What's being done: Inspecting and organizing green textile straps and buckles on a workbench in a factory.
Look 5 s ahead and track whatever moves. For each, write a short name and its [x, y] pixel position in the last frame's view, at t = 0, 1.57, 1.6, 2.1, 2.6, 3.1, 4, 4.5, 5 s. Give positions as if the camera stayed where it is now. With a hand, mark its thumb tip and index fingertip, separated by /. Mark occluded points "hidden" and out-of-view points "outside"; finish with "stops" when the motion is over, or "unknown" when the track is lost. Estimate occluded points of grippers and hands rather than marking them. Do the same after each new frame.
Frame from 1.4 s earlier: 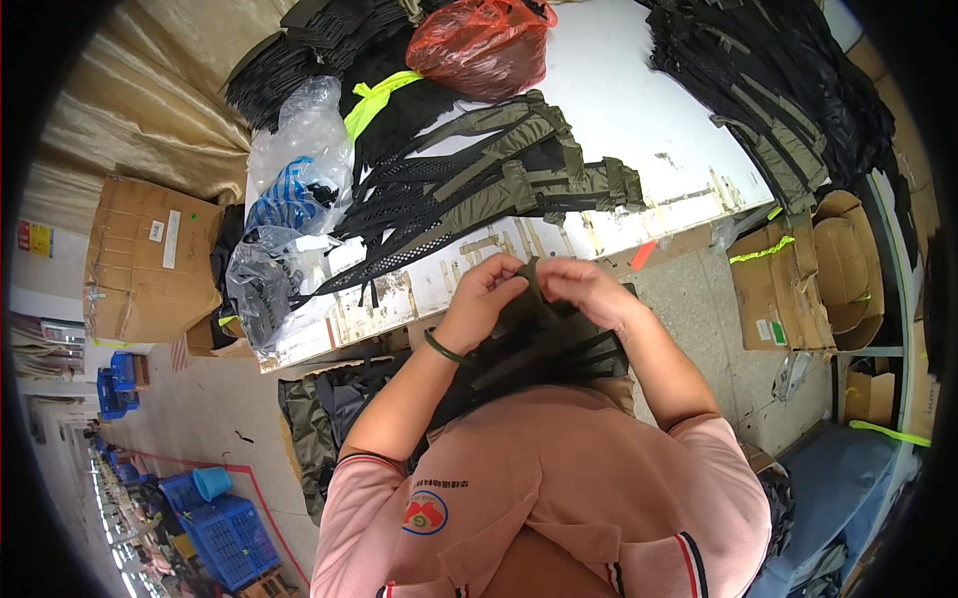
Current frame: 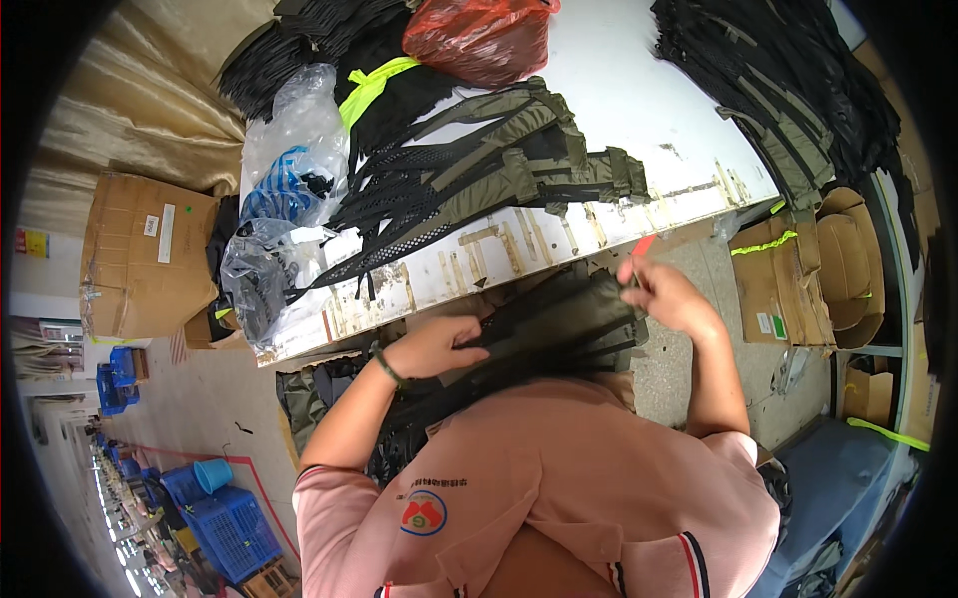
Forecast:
green strap with black mesh: [452, 218] [536, 308] [536, 310] [507, 312] [495, 321] [494, 318] [512, 326] [528, 320] hidden
green strap with black mesh: [472, 158] [472, 158] [472, 158] [472, 158] [472, 158] [472, 158] [468, 163] [510, 262] [484, 321]
left hand: [487, 360]/[470, 351] [545, 287]/[530, 283] [548, 293]/[533, 289] [524, 278]/[528, 267] [515, 273]/[524, 262] [515, 253]/[528, 273] [441, 203]/[424, 190] [461, 333]/[457, 317] [503, 278]/[505, 249]
right hand: [630, 294]/[628, 280] [553, 236]/[564, 245] [554, 237]/[565, 248] [549, 286]/[534, 275] [540, 289]/[546, 283] [561, 251]/[569, 252] [606, 324]/[627, 316] [561, 190]/[568, 180] [525, 273]/[532, 248]

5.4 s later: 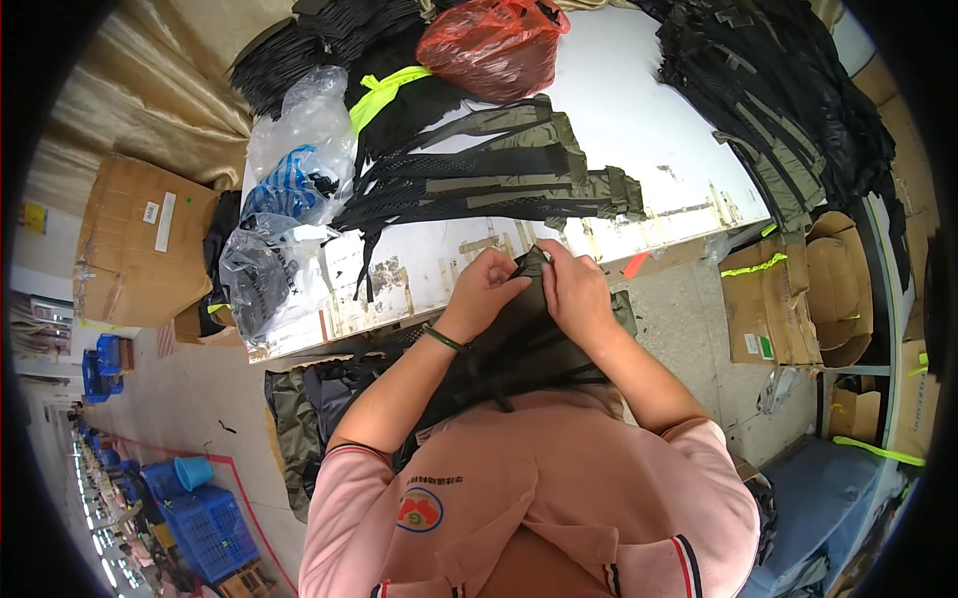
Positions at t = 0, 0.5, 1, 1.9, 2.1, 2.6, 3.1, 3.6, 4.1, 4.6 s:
green strap with black mesh: [504, 321] [527, 325] [495, 332] [486, 332] [487, 333] [487, 343] [537, 302] [522, 305] hidden hidden
green strap with black mesh: [479, 163] [479, 163] [479, 163] [479, 163] [479, 163] [479, 163] [479, 163] [472, 166] [448, 195] [498, 300]
left hand: [527, 281]/[515, 281] [530, 303]/[512, 304] [510, 289]/[520, 284] [511, 265]/[523, 279] [513, 275]/[523, 285] [529, 326]/[541, 308] [489, 353]/[476, 340] [486, 347]/[476, 332] [502, 224]/[506, 200] [528, 259]/[518, 260]
right hand: [539, 278]/[544, 248] [538, 259]/[543, 267] [534, 319]/[515, 307] [576, 263]/[584, 267] [533, 299]/[538, 292] [543, 307]/[551, 309] [622, 257]/[630, 263] [550, 156]/[568, 152] [530, 207]/[543, 208] [550, 255]/[551, 230]

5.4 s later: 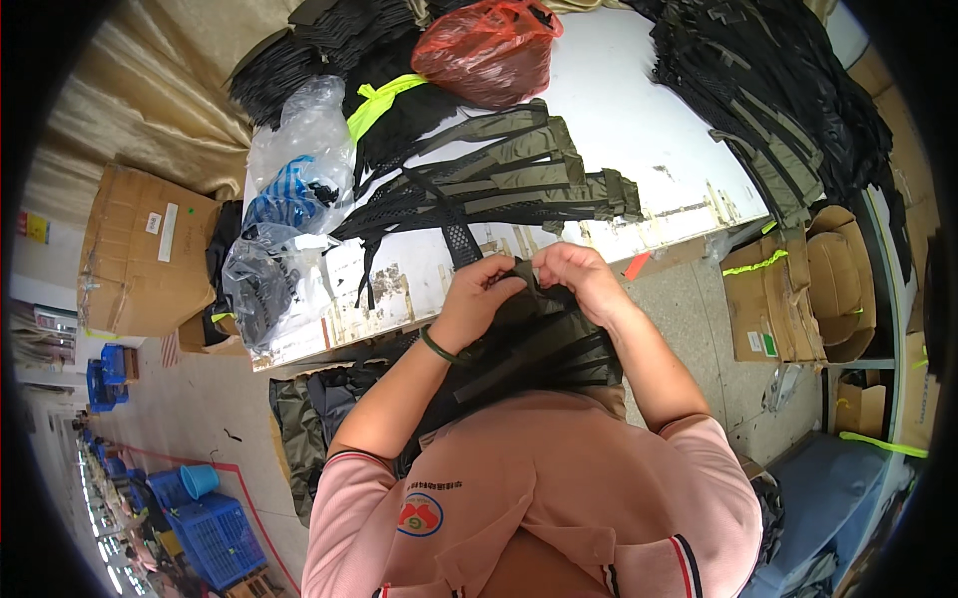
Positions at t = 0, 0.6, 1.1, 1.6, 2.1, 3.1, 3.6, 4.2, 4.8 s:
green strap with black mesh: [494, 317] [492, 327] [494, 315] [524, 300] [517, 304] hidden hidden hidden hidden
green strap with black mesh: hidden hidden hidden [496, 211] [498, 204] [527, 314] [543, 321] [502, 328] [504, 328]
left hand: [520, 287]/[521, 274] [527, 295]/[532, 281] [506, 251]/[520, 278] [462, 344]/[458, 331] [468, 362]/[451, 350] [550, 286]/[530, 284] [548, 308]/[536, 303] [516, 283]/[524, 274] [523, 271]/[533, 293]
right hand: [556, 259]/[544, 266] [540, 278]/[546, 278] [534, 266]/[540, 268] [638, 249]/[647, 249] [572, 175]/[588, 160] [567, 270]/[559, 254] [562, 272]/[563, 282] [551, 307]/[548, 299] [555, 284]/[559, 287]

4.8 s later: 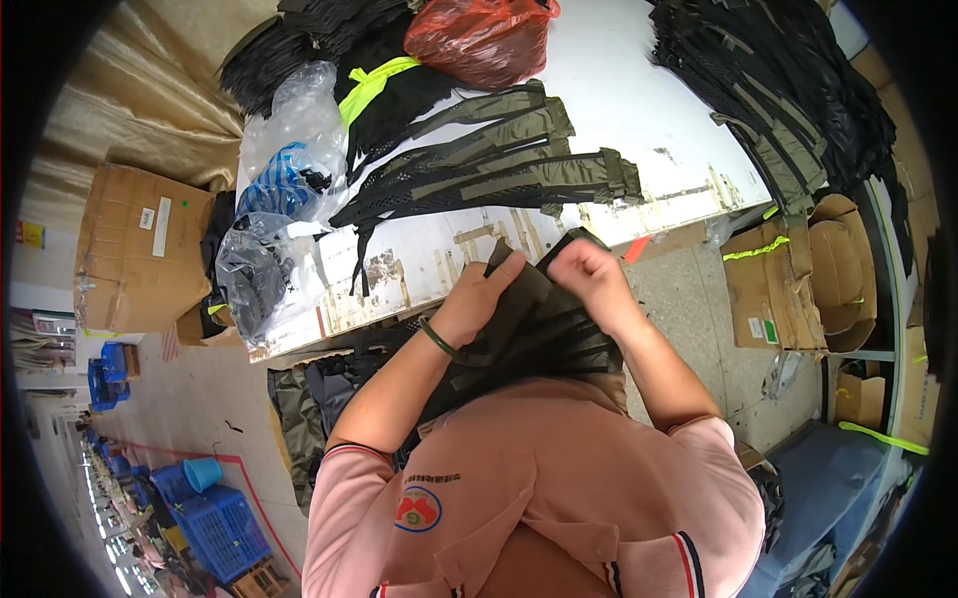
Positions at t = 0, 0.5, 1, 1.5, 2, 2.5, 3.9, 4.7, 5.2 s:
green strap with black mesh: [501, 314] [534, 304] hidden hidden hidden hidden hidden hidden hidden
green strap with black mesh: [524, 178] [524, 178] [518, 177] [498, 284] [525, 306] [536, 324] [498, 312] [528, 310] hidden
left hand: [520, 255]/[530, 277] [508, 341]/[495, 325] [507, 334]/[499, 316] [541, 253]/[539, 246] [545, 271]/[526, 270] [549, 302]/[535, 294] [504, 246]/[514, 273] [482, 366]/[461, 362] [480, 319]/[462, 315]
right hand: [554, 268]/[558, 271] [631, 286]/[635, 277] [616, 164]/[628, 150] [568, 264]/[573, 233] [557, 255]/[556, 236] [545, 265]/[547, 279] [547, 256]/[555, 248] [625, 248]/[635, 246] [549, 151]/[557, 131]

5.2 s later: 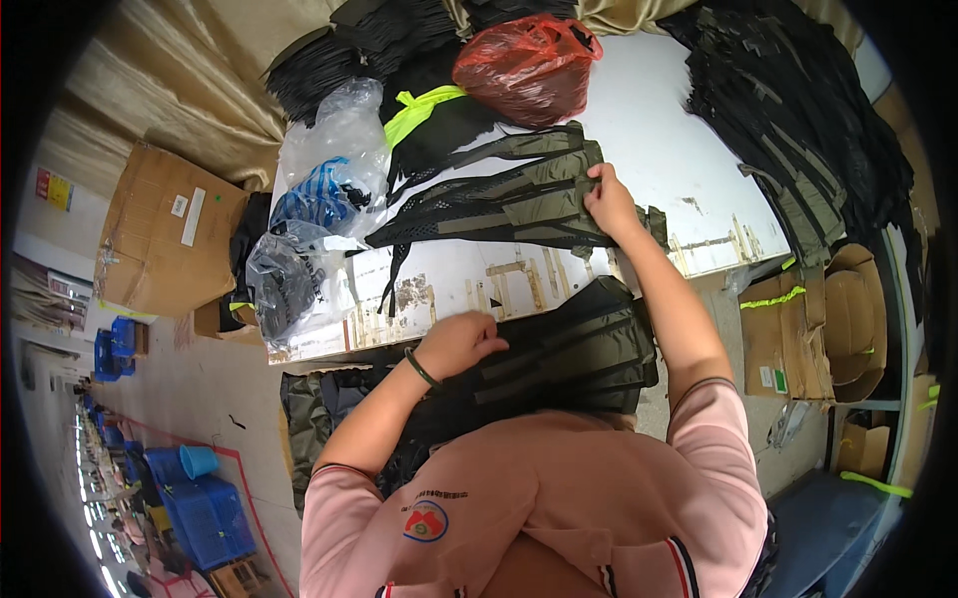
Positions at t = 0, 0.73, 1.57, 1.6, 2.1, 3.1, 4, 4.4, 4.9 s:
green strap with black mesh: [501, 206] [489, 228] [449, 236] [450, 236] [538, 321] [524, 342] [521, 339] [550, 327] [553, 332]
left hand: [505, 352]/[487, 346] [532, 278]/[526, 259] [533, 242]/[526, 219] [537, 241]/[531, 220] [564, 282]/[545, 277] [541, 303]/[548, 295] [542, 283]/[552, 303] [553, 346]/[546, 335] [521, 397]/[497, 389]
right hand: [586, 195]/[594, 177] [581, 202]/[596, 181] [563, 228]/[570, 204] [558, 242]/[565, 215] [576, 272]/[581, 248] [563, 344]/[544, 328] [567, 298]/[571, 303] [601, 276]/[606, 276] [624, 233]/[642, 222]

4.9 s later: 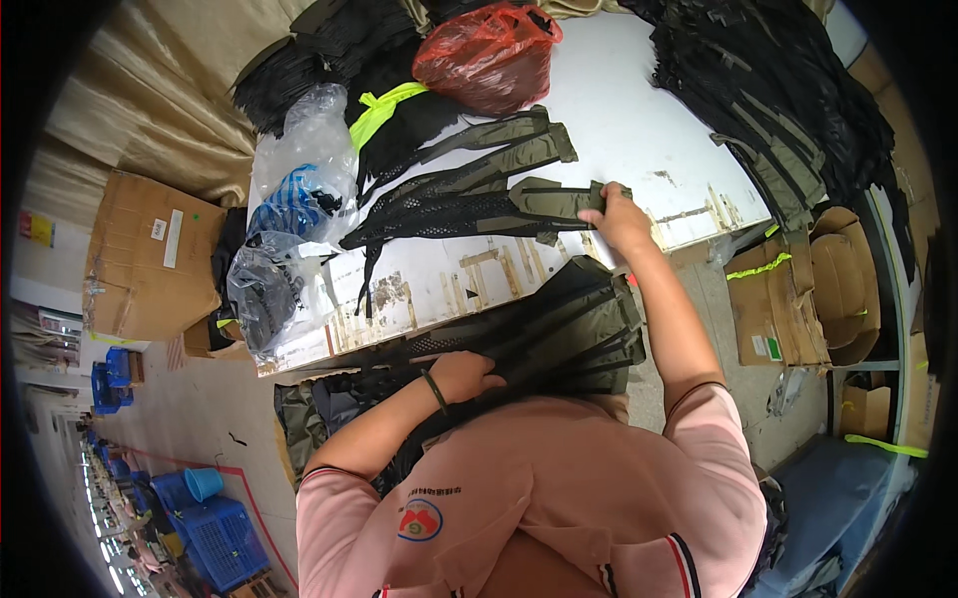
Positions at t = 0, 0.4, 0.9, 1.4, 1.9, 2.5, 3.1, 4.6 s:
green strap with black mesh: [509, 203] [477, 245] [530, 318] [543, 333] [507, 337] [503, 341] [511, 344] hidden
green strap with black mesh: hidden [514, 220] [514, 220] [514, 220] [514, 220] [514, 220] [514, 220] [517, 325]
left hand: [506, 385]/[482, 380] [517, 267]/[516, 233] [550, 276]/[534, 275] [554, 320]/[539, 321] [525, 304]/[528, 300] [529, 301]/[532, 292] [520, 282]/[532, 308] [534, 283]/[518, 281]
right hand: [593, 211]/[611, 197] [550, 296]/[554, 260] [570, 270]/[576, 248] [559, 265]/[569, 276] [545, 301]/[532, 298] [544, 302]/[547, 293] [534, 315]/[533, 295] [556, 272]/[555, 249]

